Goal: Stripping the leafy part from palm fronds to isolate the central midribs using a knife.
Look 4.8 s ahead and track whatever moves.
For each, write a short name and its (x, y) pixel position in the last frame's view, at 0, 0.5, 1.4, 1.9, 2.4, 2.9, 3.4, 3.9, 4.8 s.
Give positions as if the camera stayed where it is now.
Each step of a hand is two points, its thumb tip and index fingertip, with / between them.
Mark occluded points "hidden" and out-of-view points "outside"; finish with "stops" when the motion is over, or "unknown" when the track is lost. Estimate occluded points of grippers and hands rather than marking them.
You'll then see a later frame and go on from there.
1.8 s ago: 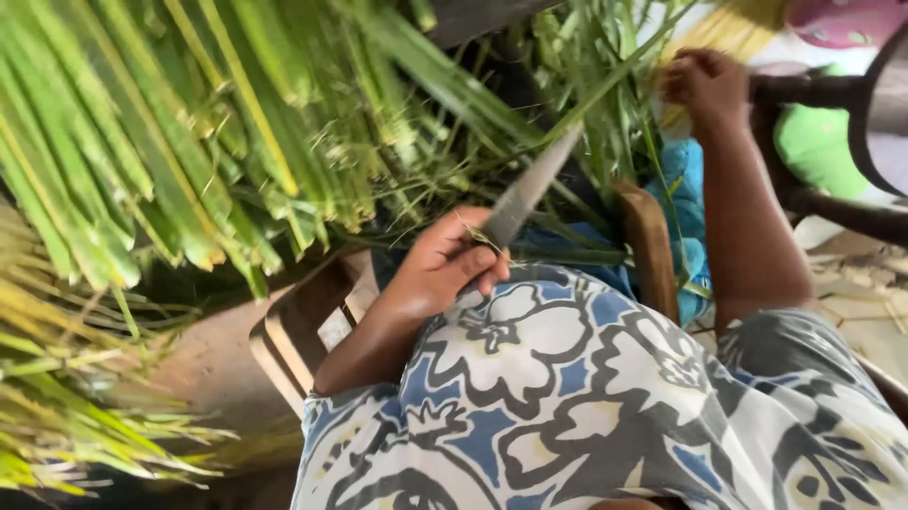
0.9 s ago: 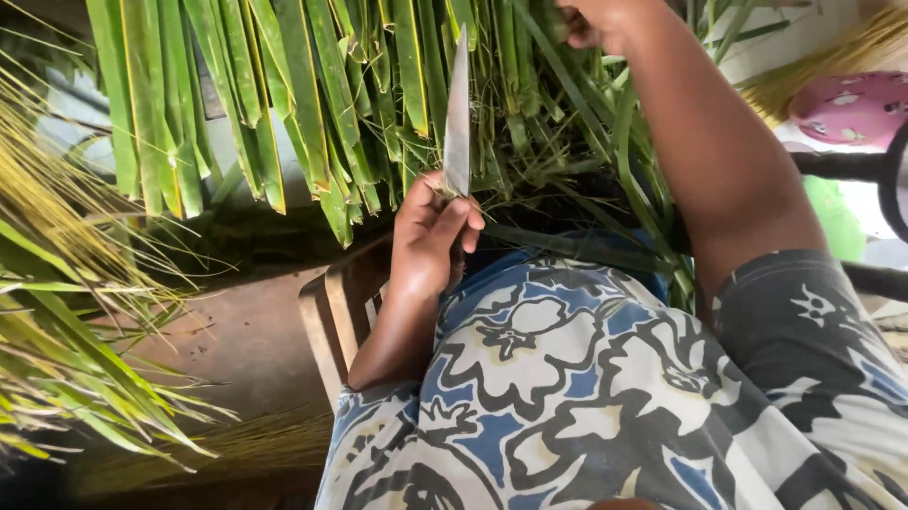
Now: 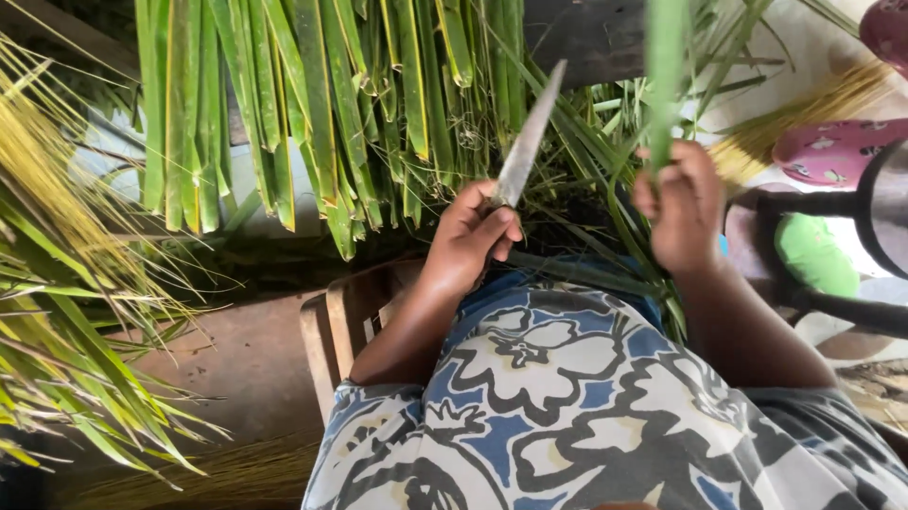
long kitchen knife: (512, 177) (574, 180) (592, 205) (598, 199) (547, 148) (565, 166) (559, 162) (532, 150) (414, 111)
palm leaflet with midrib: (664, 57) (399, 105) (485, 122) (524, 133) (522, 145) (532, 141) (528, 139) (511, 142) (483, 148)
left hand: (506, 213)/(510, 191) (551, 216)/(563, 174) (555, 230)/(576, 186) (566, 226)/(574, 181) (531, 201)/(530, 158) (545, 217)/(543, 167) (535, 212)/(534, 160) (520, 200)/(519, 149) (431, 131)/(401, 78)
right hand: (669, 161)/(648, 154) (583, 180)/(579, 202) (589, 194)/(599, 225) (600, 198)/(579, 213) (592, 242)/(583, 265) (581, 227)/(560, 236) (579, 234)/(572, 230) (581, 252)/(580, 245) (615, 269)/(610, 264)

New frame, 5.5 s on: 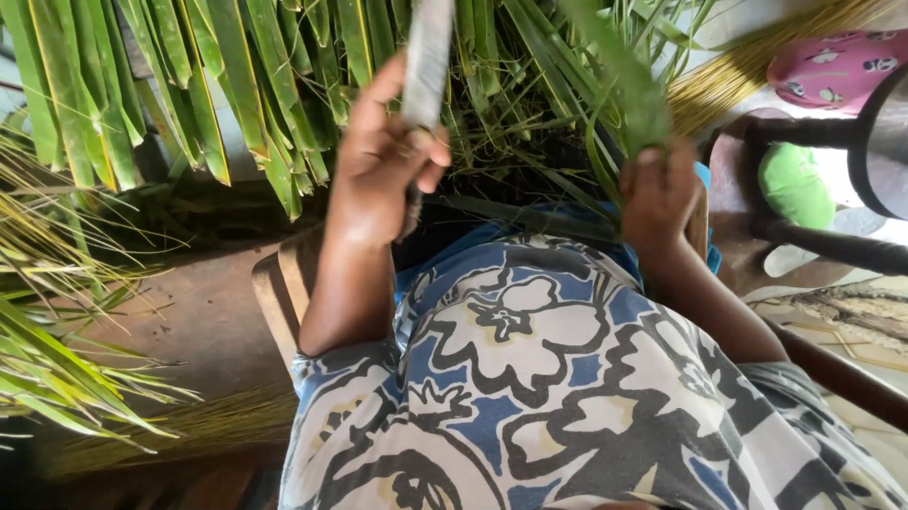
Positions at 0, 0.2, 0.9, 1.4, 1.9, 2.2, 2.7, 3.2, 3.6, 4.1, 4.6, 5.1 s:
long kitchen knife: (423, 99) (444, 116) (585, 163) (551, 135) (530, 121) (576, 164) (565, 157) (546, 143) (498, 109) (550, 144) (512, 112) (481, 90)
palm leaflet with midrib: (610, 50) (749, 62) (615, 85) (538, 66) (503, 68) (487, 70) (510, 73) (510, 77) (512, 106) (530, 79) (503, 79) (510, 104)
left hand: (425, 136)/(404, 59) (444, 145)/(433, 75) (557, 191)/(575, 122) (529, 172)/(542, 103) (515, 159)/(524, 92) (546, 201)/(570, 132) (540, 193)/(553, 132) (521, 177)/(525, 116) (484, 145)/(479, 83) (525, 180)/(532, 119) (493, 152)/(493, 91) (469, 129)/(465, 66)
right hand: (654, 151)/(665, 127) (722, 109)/(698, 114) (624, 135)/(627, 137) (591, 167)/(579, 153) (590, 155)/(566, 163) (577, 144)/(563, 165) (582, 164)/(568, 168) (575, 172)/(562, 171) (583, 193)/(570, 194) (563, 173)/(548, 155) (579, 188)/(559, 184) (602, 227)/(585, 227)

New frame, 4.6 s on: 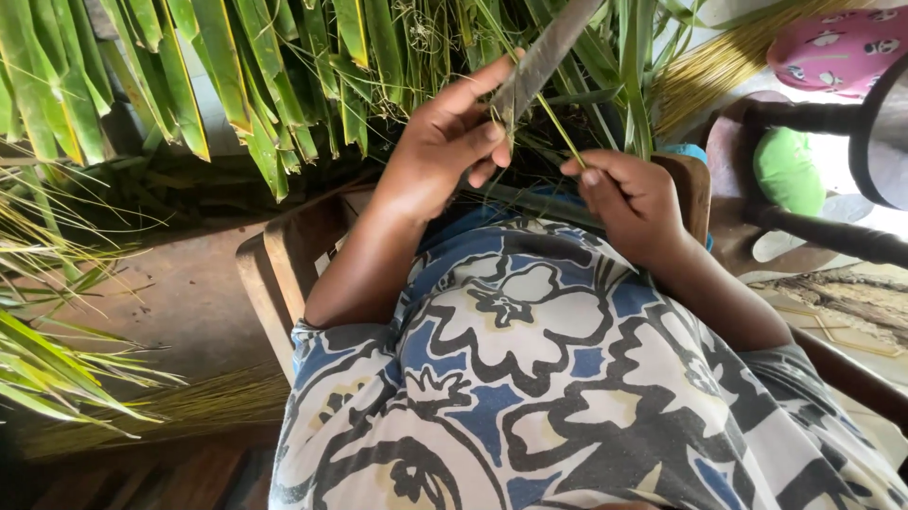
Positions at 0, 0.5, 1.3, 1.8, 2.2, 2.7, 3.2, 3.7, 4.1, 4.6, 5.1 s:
long kitchen knife: (519, 91) (488, 66) (402, 30) (567, 144) (546, 131) (598, 167) (578, 139) (586, 155) (509, 85) (569, 124) (538, 109)
palm leaflet with midrib: (511, 54) (515, 81) (501, 76) (580, 91) (462, 69) (471, 78) (495, 55) (470, 60) (527, 80) (521, 43) (509, 46)
left hand: (498, 134)/(501, 66) (474, 108)/(471, 38) (404, 51)/outside (534, 183)/(555, 102) (513, 163)/(543, 100) (557, 198)/(588, 129) (548, 181)/(569, 109) (553, 196)/(574, 117) (496, 145)/(497, 67) (538, 168)/(551, 103) (513, 150)/(522, 79)
right hand: (587, 174)/(565, 169) (607, 214)/(588, 214) (659, 255)/(644, 255) (636, 183)/(623, 180) (614, 184)/(612, 175) (614, 161)/(603, 156) (610, 153)/(607, 152) (626, 149)/(614, 145) (651, 162)/(635, 155) (589, 137)/(569, 128) (606, 161)/(581, 159)

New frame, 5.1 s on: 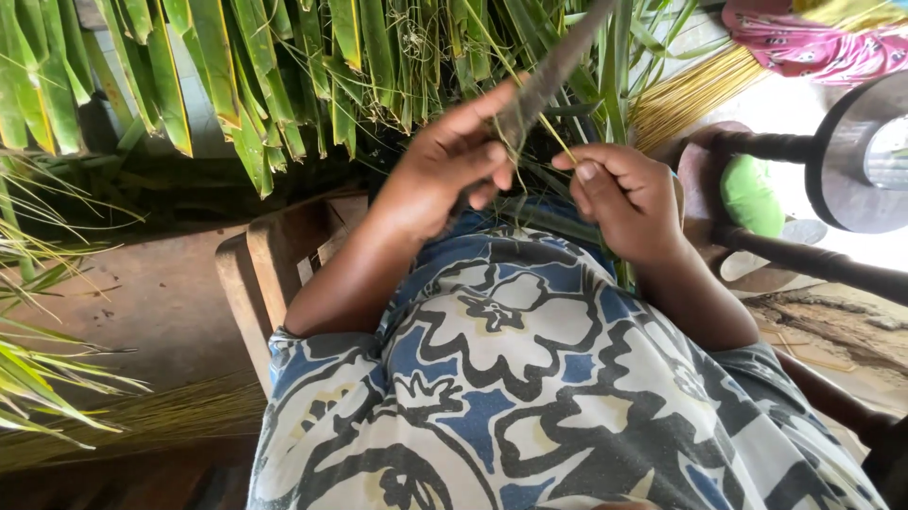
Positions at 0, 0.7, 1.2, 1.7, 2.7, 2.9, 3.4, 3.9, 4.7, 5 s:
long kitchen knife: (522, 113) (553, 117) (531, 105) (517, 95) (464, 62) (455, 60) (382, 51) (507, 109) (518, 91) (472, 65)
palm leaflet with midrib: (497, 52) outside (490, 27) (485, 29) (491, 63) (485, 61) (476, 66) (572, 51) (498, 40) (505, 55)
left hand: (497, 152)/(507, 85) (520, 163)/(533, 99) (502, 148)/(512, 81) (494, 143)/(497, 73) (450, 113)/(446, 40) (444, 107)/(438, 32) (387, 66)/outside (485, 157)/(491, 97) (497, 129)/(510, 59) (458, 107)/(460, 31)
right hand: (585, 164)/(561, 162) (560, 130)/(545, 148) (570, 149)/(549, 143) (572, 164)/(559, 144) (598, 169)/(584, 160) (609, 177)/(595, 168) (655, 191)/(641, 184) (639, 136)/(629, 128) (588, 158)/(580, 144) (620, 179)/(609, 171)

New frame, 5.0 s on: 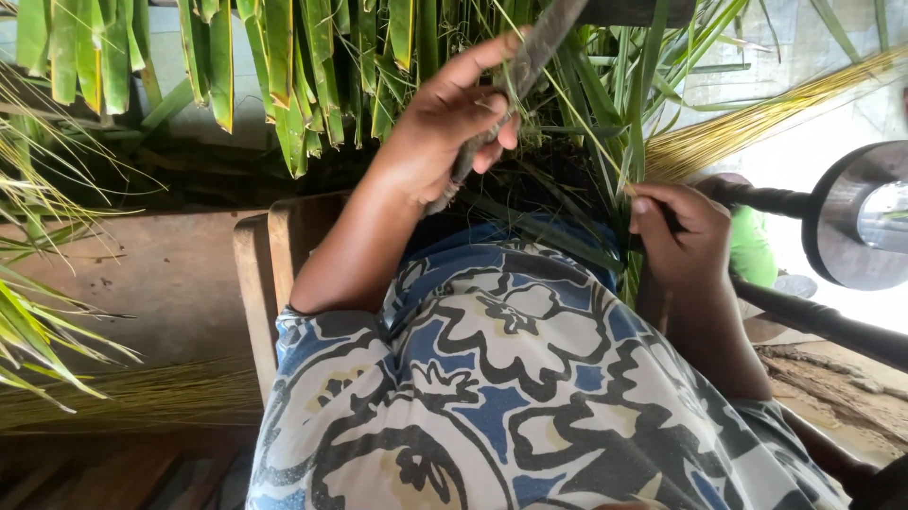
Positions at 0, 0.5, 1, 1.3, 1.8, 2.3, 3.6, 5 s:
long kitchen knife: (522, 74) (384, 29) (647, 170) (647, 115) (600, 97) (607, 139) (595, 144) (590, 149)
palm leaflet with midrib: (546, 74) (782, 89) (759, 139) (733, 119) (660, 94) (637, 131) (631, 143) (618, 144)
left hand: (503, 110)/(516, 42) (394, 45)/outside (599, 204)/(638, 146) (619, 157)/(649, 73) (584, 131)/(591, 62) (575, 171)/(597, 111) (570, 168)/(580, 100) (564, 169)/(569, 98)
right hand: (640, 200)/(631, 191) (741, 162)/(732, 165) outside (880, 226)/outside (679, 200)/(656, 207) (639, 128)/(620, 148) (622, 147)/(608, 156) (617, 151)/(608, 147)

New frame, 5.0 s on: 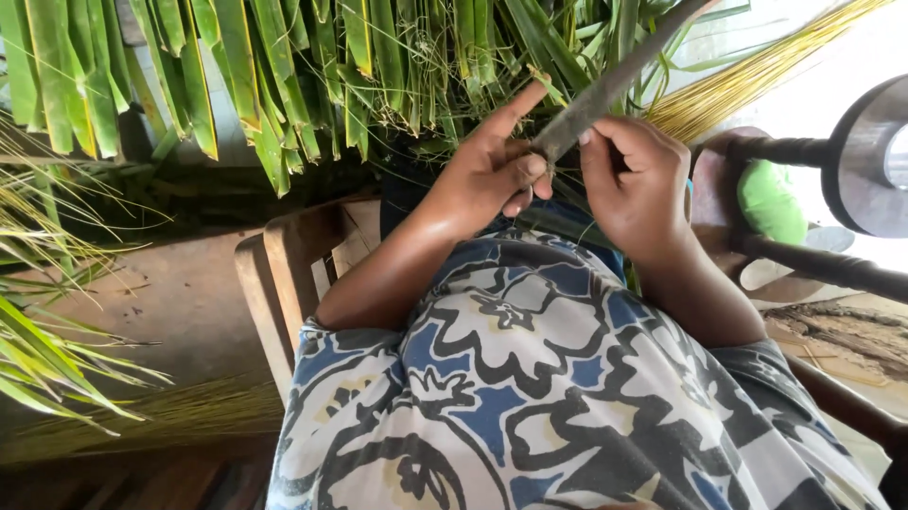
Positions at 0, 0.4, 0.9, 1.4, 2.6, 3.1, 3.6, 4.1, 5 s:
long kitchen knife: (565, 132) (520, 60) (563, 139) (548, 127) (447, 77) (421, 43) (450, 42) (452, 41) (418, 107)
palm leaflet with midrib: (589, 125) (575, 125) (579, 134) (572, 127) (553, 154) (839, 24) (747, 39) hidden hidden
left hand: (539, 156)/(536, 81) (490, 116)/(493, 45) (534, 167)/(541, 86) (521, 149)/(529, 76) (440, 113)/(447, 65) (432, 96)/(431, 52) (458, 81)/(462, 38) (463, 87)/(460, 51) (422, 147)/(428, 119)
right hand: (588, 131)/(579, 128) (586, 142)/(580, 124) (578, 127)/(563, 132) (571, 136)/(555, 141) (579, 140)/(560, 142) (802, 57)/(797, 46) (763, 42)/(771, 30) (734, 111)/(757, 95) outside

